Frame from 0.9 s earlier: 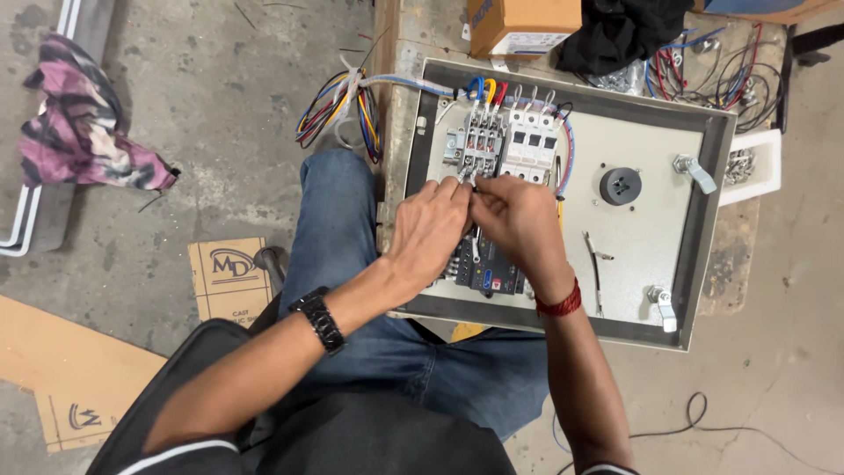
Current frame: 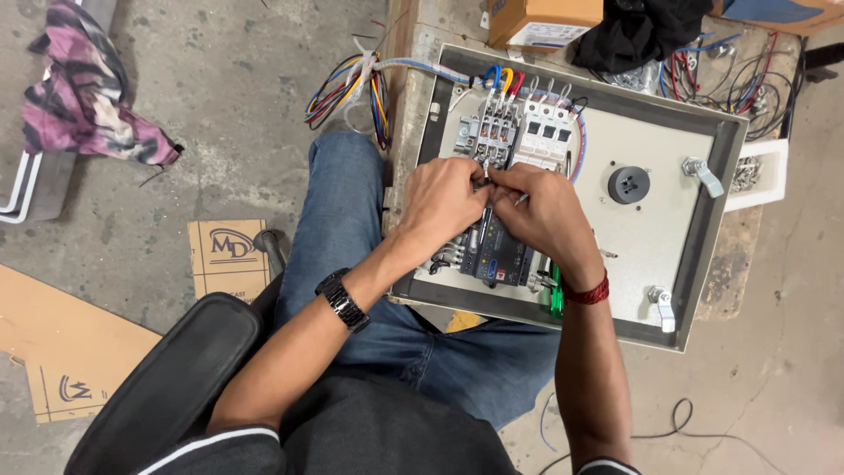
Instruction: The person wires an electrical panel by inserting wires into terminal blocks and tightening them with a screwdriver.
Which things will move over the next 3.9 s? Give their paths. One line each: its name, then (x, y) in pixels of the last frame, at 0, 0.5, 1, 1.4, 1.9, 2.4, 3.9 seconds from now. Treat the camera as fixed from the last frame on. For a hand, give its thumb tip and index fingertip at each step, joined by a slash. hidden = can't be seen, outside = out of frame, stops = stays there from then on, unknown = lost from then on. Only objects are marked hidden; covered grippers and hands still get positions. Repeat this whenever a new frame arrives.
short black wire with white ends: (484, 179) hidden hidden hidden (492, 175) (495, 168) (490, 161)
small metal screw: (609, 253) (609, 253) (609, 253) (609, 253) (609, 253) (604, 223) hidden
left hand: (492, 189)/(481, 182) (488, 181)/(478, 183) (479, 187)/(476, 179) (473, 190)/(475, 179) (497, 183)/(481, 188) (497, 179)/(481, 185) (488, 179)/(474, 193)
right hand: (499, 192)/(491, 172) (499, 191)/(486, 169) (499, 196)/(486, 158) (498, 199)/(486, 153) (702, 252)/(703, 236) (613, 226)/(614, 211) (507, 134)/(508, 141)

